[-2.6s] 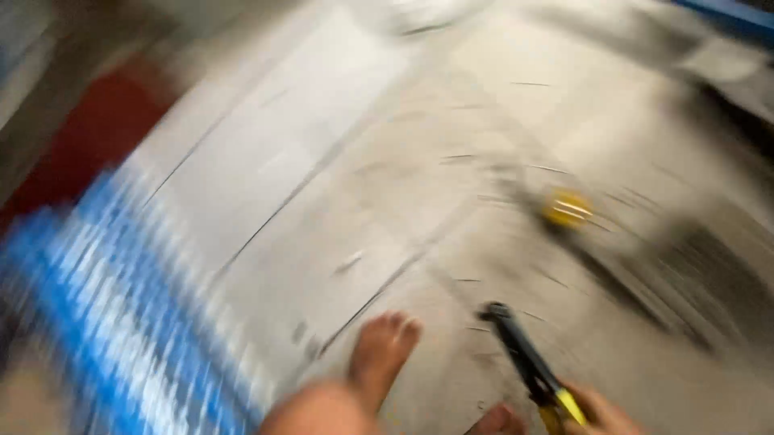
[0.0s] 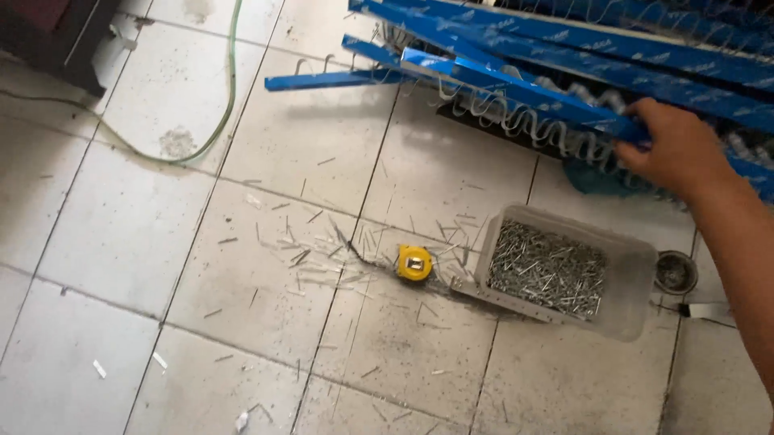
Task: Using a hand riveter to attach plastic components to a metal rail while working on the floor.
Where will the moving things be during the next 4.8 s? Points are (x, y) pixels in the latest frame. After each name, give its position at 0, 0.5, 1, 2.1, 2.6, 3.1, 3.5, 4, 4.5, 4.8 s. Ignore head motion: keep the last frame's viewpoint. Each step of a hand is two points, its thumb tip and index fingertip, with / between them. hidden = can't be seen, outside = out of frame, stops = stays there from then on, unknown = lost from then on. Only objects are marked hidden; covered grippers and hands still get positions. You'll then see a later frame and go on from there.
black hand riveter with yellow grips: hidden outside outside outside outside outside outside outside (555, 397) outside
blue and silver metal rail with wavy strip: (629, 127) (570, 291) (508, 356) (398, 315) (392, 319) (392, 319) (392, 319) (392, 319) (392, 319) (363, 325)
small silver rivet: hidden hidden hidden hidden hidden hidden (459, 425) (449, 422) (504, 315) hidden
right hand: (625, 149)/(638, 113) (519, 287)/(498, 272) (380, 335)/(372, 315) (511, 352)/(523, 331) (512, 249)/(508, 236) (481, 395)/(475, 383) outside/(470, 432) (462, 426)/(456, 421) outside outside

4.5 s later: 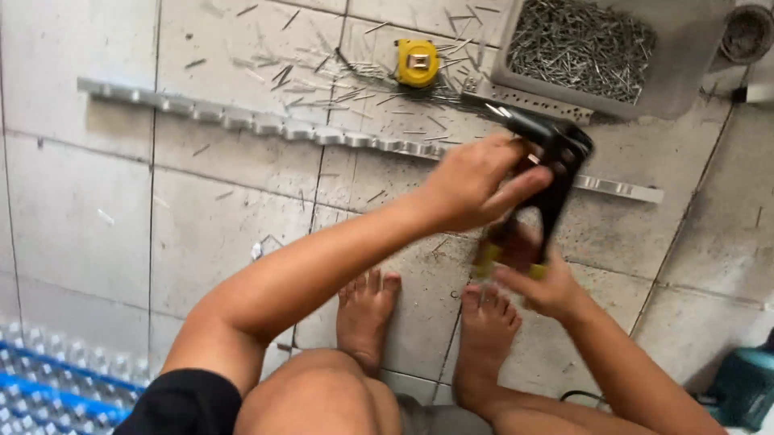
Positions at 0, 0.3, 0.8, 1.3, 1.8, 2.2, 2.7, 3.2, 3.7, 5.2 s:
black hand riveter with yellow grips: (547, 193) (621, 256) (526, 233) (533, 235) (518, 233) (516, 240) (515, 238) (522, 235) (531, 245) (468, 247)
blue and silver metal rail with wavy strip: (375, 143) (336, 152) (282, 145) (260, 146) (260, 113) stops
left hand: (546, 175)/(530, 164) (373, 159)/(382, 153) (422, 170)/(435, 161) (426, 171)/(435, 167) (508, 192)/(516, 224) (497, 184)/(525, 221) (493, 184)/(519, 216) (496, 179)/(526, 211) (548, 238)/(544, 240) (439, 270)/(442, 241)
right hand: (480, 278)/(488, 246) (566, 306)/(569, 291) (512, 284)/(523, 292) (533, 285)/(545, 286) (511, 280)/(527, 288) (493, 299)/(513, 295) (491, 301)/(512, 303) (508, 295)/(526, 295) (519, 315)/(530, 307) (490, 198)/(471, 200)

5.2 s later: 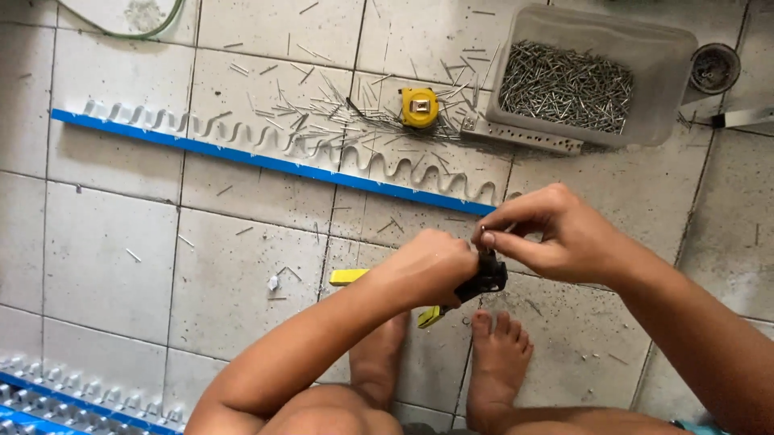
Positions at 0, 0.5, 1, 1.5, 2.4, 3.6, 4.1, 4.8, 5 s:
black hand riveter with yellow grips: (475, 280) (468, 271) (533, 200) (546, 227) (509, 233) (510, 240) (511, 238) (509, 239) (516, 237)
blue and silver metal rail with wavy strip: (302, 168) (302, 168) (302, 168) (302, 168) (285, 164) (293, 157) stops
small silver rivet: (484, 232) (476, 230) (487, 193) (495, 167) hidden hidden hidden hidden hidden
left hand: (448, 302)/(450, 274) (446, 296)/(448, 264) (550, 221)/(505, 209) (490, 217)/(477, 162) (446, 175)/(449, 179) (478, 191)/(514, 220) (473, 189)/(516, 219) (482, 198)/(519, 227) (534, 241)/(519, 231)
right hand: (493, 238)/(475, 239) (491, 255)/(477, 237) (456, 276)/(469, 261) (513, 298)/(522, 264) (524, 260)/(524, 270) (503, 298)/(524, 291) (505, 291)/(524, 285) (515, 292)/(521, 298) (542, 324)/(552, 326)

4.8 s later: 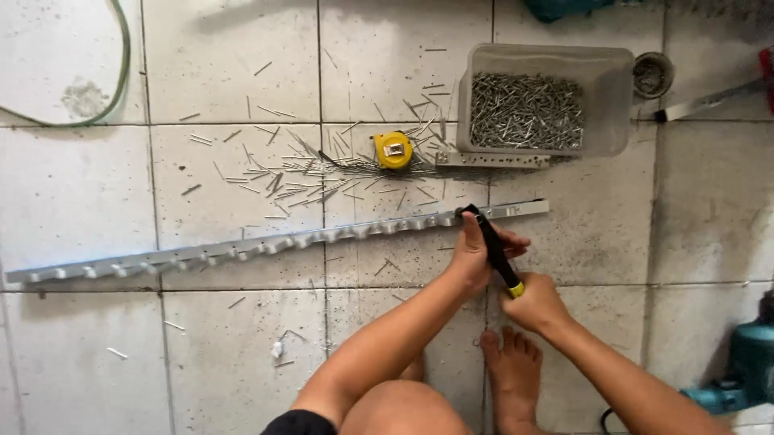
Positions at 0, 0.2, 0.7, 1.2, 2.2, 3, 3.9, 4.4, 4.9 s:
black hand riveter with yellow grips: (493, 250) (500, 248) (427, 278) (434, 286) (464, 281) (466, 249) (481, 238) (501, 232) (507, 234)
left hand: (462, 219)/(501, 239) (519, 251)/(502, 242) (445, 309)/(418, 270) (455, 320)/(424, 283) (449, 308)/(440, 274) (465, 222)/(464, 239) (454, 198)/(484, 222) (453, 232)/(429, 199) (453, 236)/(433, 195)
right hand: (508, 298)/(514, 303) (542, 327)/(551, 326) (484, 127)/(482, 120) (470, 115)/(471, 112) (450, 227)/(430, 208) (475, 320)/(480, 305) (497, 289)/(520, 281) (506, 284)/(511, 275) (513, 289)/(521, 288)

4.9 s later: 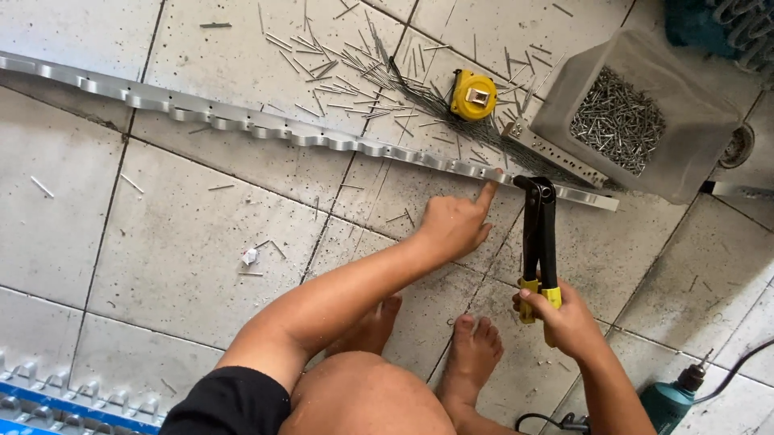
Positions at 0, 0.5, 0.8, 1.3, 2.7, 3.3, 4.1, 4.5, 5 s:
black hand riveter with yellow grips: (539, 242) (548, 241) (527, 234) (524, 239) (521, 246) (550, 241) (511, 283) (507, 279) (539, 232)
left hand: (491, 223)/(492, 173) (485, 221)/(486, 177) (547, 188)/(544, 214) (524, 186)/(534, 220) (505, 179)/(528, 220) (561, 268)/(553, 223) (507, 318)/(491, 276) (488, 312)/(484, 268) (588, 221)/(547, 225)
right hand: (526, 295)/(526, 295) (544, 289)/(556, 302) (495, 292)/(504, 289) (508, 296)/(517, 296) (499, 298)/(513, 298) (578, 339)/(584, 357) (658, 108)/(681, 110) (576, 224)/(565, 224) (532, 345)/(496, 273)

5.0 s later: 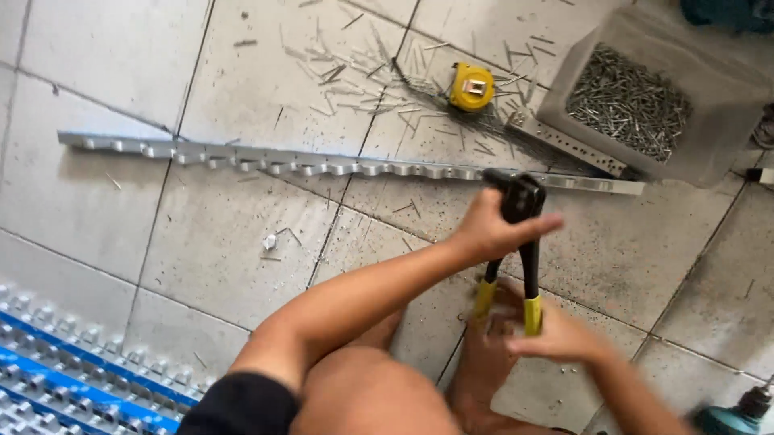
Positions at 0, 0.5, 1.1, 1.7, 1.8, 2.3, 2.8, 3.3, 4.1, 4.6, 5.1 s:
black hand riveter with yellow grips: (520, 236) (513, 244) (519, 243) (514, 255) (514, 253) (518, 248) (522, 247) (507, 250) (486, 281) (482, 282) (487, 286)
left hand: (556, 222)/(523, 228) (532, 212)/(526, 225) (520, 189)/(532, 221) (505, 191)/(525, 224) (501, 188)/(524, 224) (503, 199)/(518, 231) (520, 190)/(536, 224) (509, 294)/(505, 246) (490, 317)/(479, 274) (473, 309)/(475, 276) (463, 307)/(461, 272)
right hand: (511, 352)/(490, 281) (501, 317)/(511, 302) (505, 306)/(522, 304) (508, 319)/(524, 296) (490, 319)/(512, 303) (524, 333)/(530, 328) (490, 311)/(507, 313) (544, 251)/(567, 196) (618, 131)/(618, 136) (634, 95)/(629, 89) (512, 234)/(498, 206)

